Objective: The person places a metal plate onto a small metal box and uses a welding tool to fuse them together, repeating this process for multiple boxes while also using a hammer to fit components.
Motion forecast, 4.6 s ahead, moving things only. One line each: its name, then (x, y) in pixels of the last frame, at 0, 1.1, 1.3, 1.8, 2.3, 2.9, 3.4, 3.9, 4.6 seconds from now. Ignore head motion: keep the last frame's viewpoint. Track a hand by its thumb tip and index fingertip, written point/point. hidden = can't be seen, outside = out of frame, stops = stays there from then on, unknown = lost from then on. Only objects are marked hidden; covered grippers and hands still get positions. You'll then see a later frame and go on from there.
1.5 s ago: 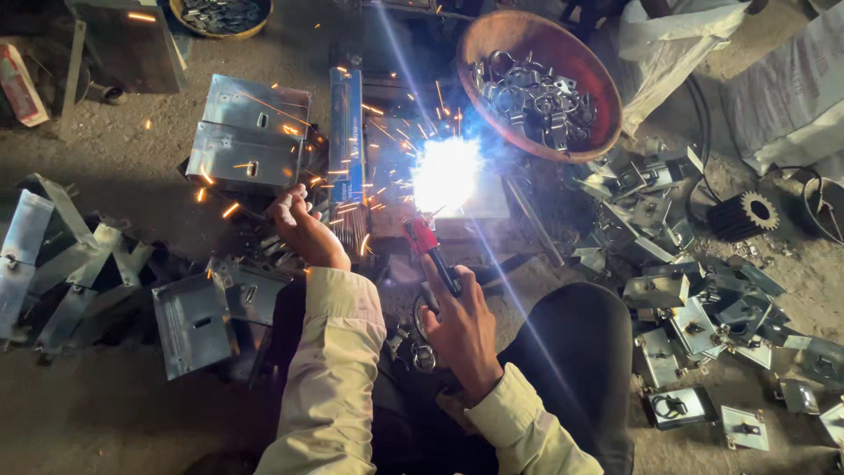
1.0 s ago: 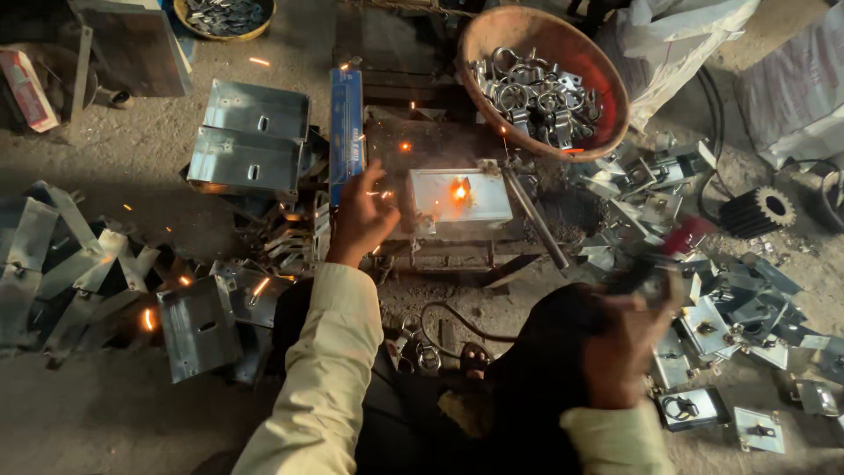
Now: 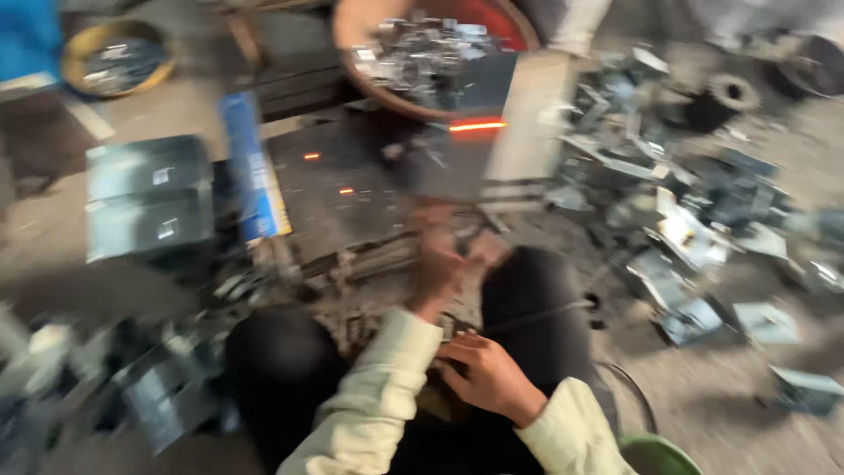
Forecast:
shallow slotted metal box: (165, 402) (141, 327) (181, 252) (406, 235) (396, 227) (370, 227) (370, 227) (375, 231) (345, 186)
metal ring latch with flat tab: hidden hidden hidden hidden (488, 78) (401, 206) (383, 229) (388, 248) (379, 200)
metal-handled hammer: (456, 173) (456, 173) (456, 173) (456, 173) (456, 173) (456, 173) (456, 173) (457, 168) (455, 216)
left hand: (467, 246)/(468, 220) (87, 385)/(113, 364) (118, 303)/(141, 277) (454, 282)/(447, 273) (441, 283)/(434, 258) (383, 227)/(386, 204) (387, 242)/(384, 238) (424, 280)/(408, 260) (333, 135)/(334, 156)
right hand: (444, 371)/(436, 355) (467, 251)/(461, 234) (459, 269)/(449, 252) (473, 142)/(470, 130) (479, 96)/(493, 88) (442, 209)/(437, 194) (390, 240)/(389, 227) (477, 198)/(483, 187) (450, 248)/(454, 238)

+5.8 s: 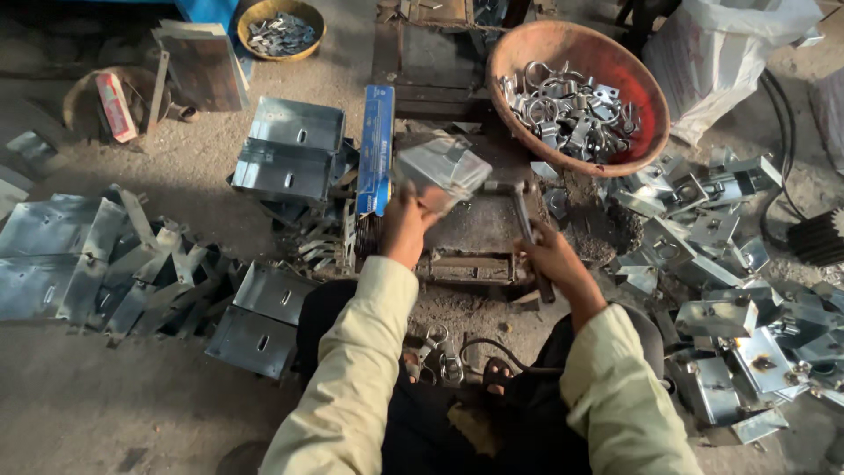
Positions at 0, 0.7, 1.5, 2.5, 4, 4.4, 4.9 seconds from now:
red and black welding electrode holder: hidden (667, 406) (617, 257) (540, 260) stops
shallow slotted metal box: (442, 174) (452, 189) (463, 193) (477, 192) stops
metal-handled hammer: (529, 235) (540, 207) stops
left hand: (404, 182)/(424, 188) (456, 183)/(455, 174) (461, 186)/(462, 178) stops
right hand: (520, 243)/(522, 226) (670, 403)/(627, 417) (592, 275)/(630, 262) (507, 284)/(556, 262) (504, 283)/(549, 260) stops

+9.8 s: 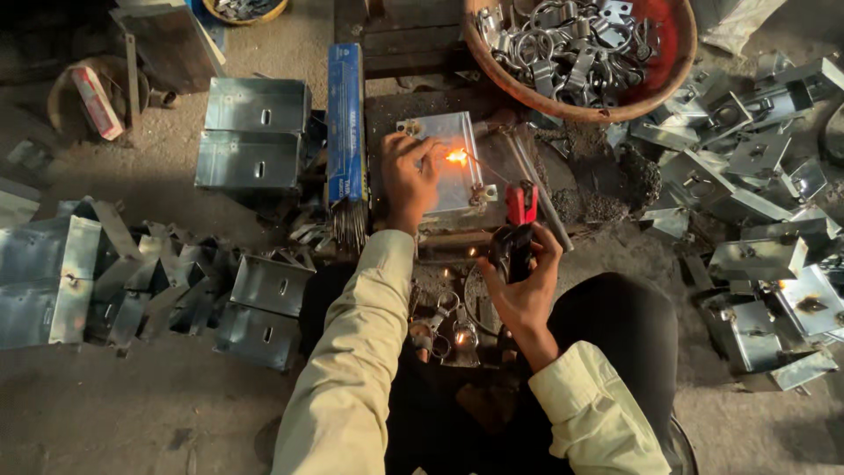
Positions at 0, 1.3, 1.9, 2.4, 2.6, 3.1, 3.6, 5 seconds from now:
red and black welding electrode holder: (520, 230) (721, 368) hidden hidden hidden hidden hidden hidden
shallow slotted metal box: (439, 164) (453, 168) (455, 159) (455, 192) (485, 205) (500, 224) (465, 228) (469, 240)
metal ring latch with flat tab: hidden hidden hidden (449, 214) (476, 237) (505, 245) (460, 217) (456, 234)
metal-handled hammer: (534, 182) (534, 182) (534, 182) (534, 182) (534, 182) (540, 189) (544, 194) (532, 215)
left hand: (433, 150)/(437, 140) (448, 164)/(430, 148) (496, 206)/(423, 185) (399, 249)/(474, 236) (415, 261)/(483, 247) (429, 268)/(496, 252) (416, 284)/(495, 266) (427, 291)/(491, 291)
right hand: (483, 260)/(536, 225) (736, 359)/(715, 340) (732, 368)/(740, 358) (516, 369)/(518, 337) (443, 330)/(464, 275) (523, 251)/(537, 239) (549, 237)/(575, 212) (537, 220)/(543, 202)

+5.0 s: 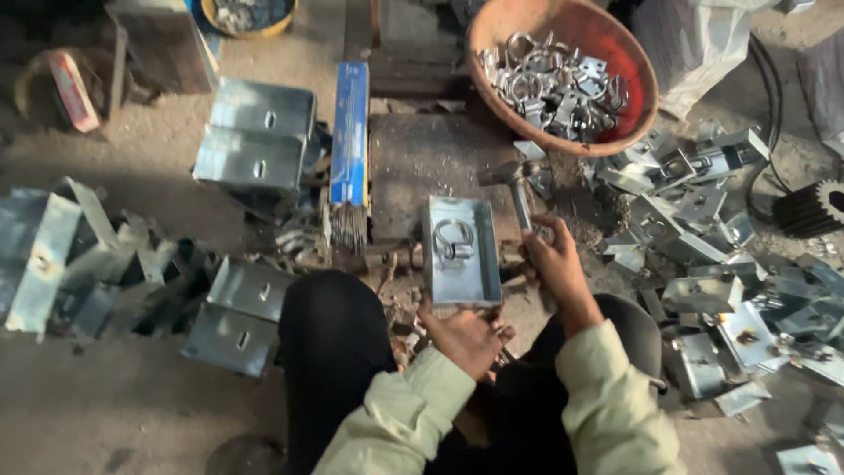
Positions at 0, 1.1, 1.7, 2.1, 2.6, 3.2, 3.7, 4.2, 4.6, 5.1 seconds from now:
red and black welding electrode holder: hidden (694, 321) (526, 223) (554, 254) (549, 240) (553, 236) (555, 230) (557, 230) (555, 225) (587, 242)
shallow slotted metal box: (462, 251) (454, 192) stops
left hand: (423, 293)/(483, 294) (429, 269)/(433, 262) (485, 382)/(474, 364) (480, 378)/(482, 363) (477, 379)/(481, 359) (477, 378)/(482, 351) (476, 375)/(483, 352) (473, 373)/(473, 363) (478, 374)/(472, 361) (472, 350)/(472, 336)
right hand: (526, 232)/(530, 218) (732, 339)/(709, 309) (487, 255)/(544, 216) (517, 280)/(571, 248) (515, 272)/(559, 238) (526, 271)/(564, 231) (533, 263)/(563, 229) (540, 260)/(564, 227) (546, 254)/(564, 225) (544, 289)/(599, 245)

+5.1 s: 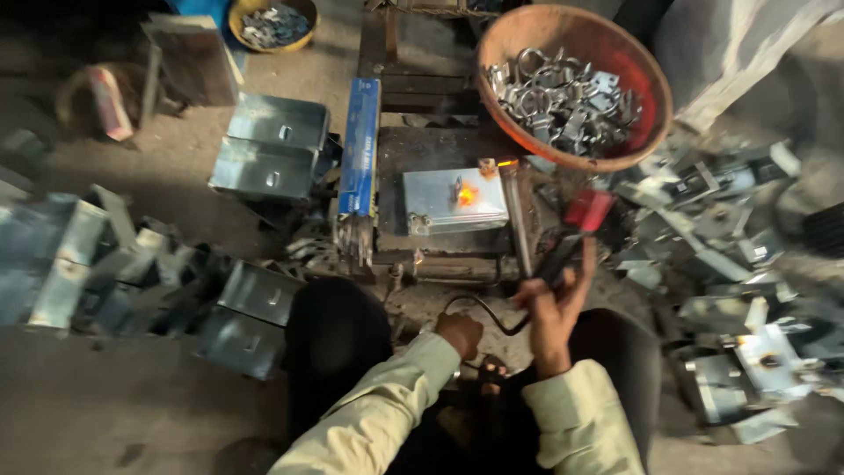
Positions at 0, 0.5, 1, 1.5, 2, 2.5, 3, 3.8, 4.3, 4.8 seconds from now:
red and black welding electrode holder: (572, 237) (404, 256) (404, 253) (402, 249) (402, 247) (403, 247) (398, 287) (680, 381) (672, 393) hidden
shallow slotted metal box: (455, 199) (455, 199) (455, 199) (455, 199) (455, 199) (455, 199) (455, 199) (444, 195) (426, 178) hidden
left hand: (471, 348)/(472, 335) (485, 300)/(488, 286) (500, 316)/(500, 304) (481, 342)/(482, 331) (491, 329)/(493, 318) (484, 335)/(486, 323) (493, 327)/(496, 315) (408, 240)/(376, 166) (382, 176)/(387, 175) (559, 428)/(594, 388)
right hand: (529, 283)/(585, 240) (415, 312)/(413, 264) (416, 308)/(413, 258) (404, 301)/(411, 250) (404, 301)/(412, 250) (407, 303)/(413, 251) (407, 317)/(409, 287) (679, 356)/(649, 348) (676, 386)/(644, 400) (653, 406)/(649, 401)

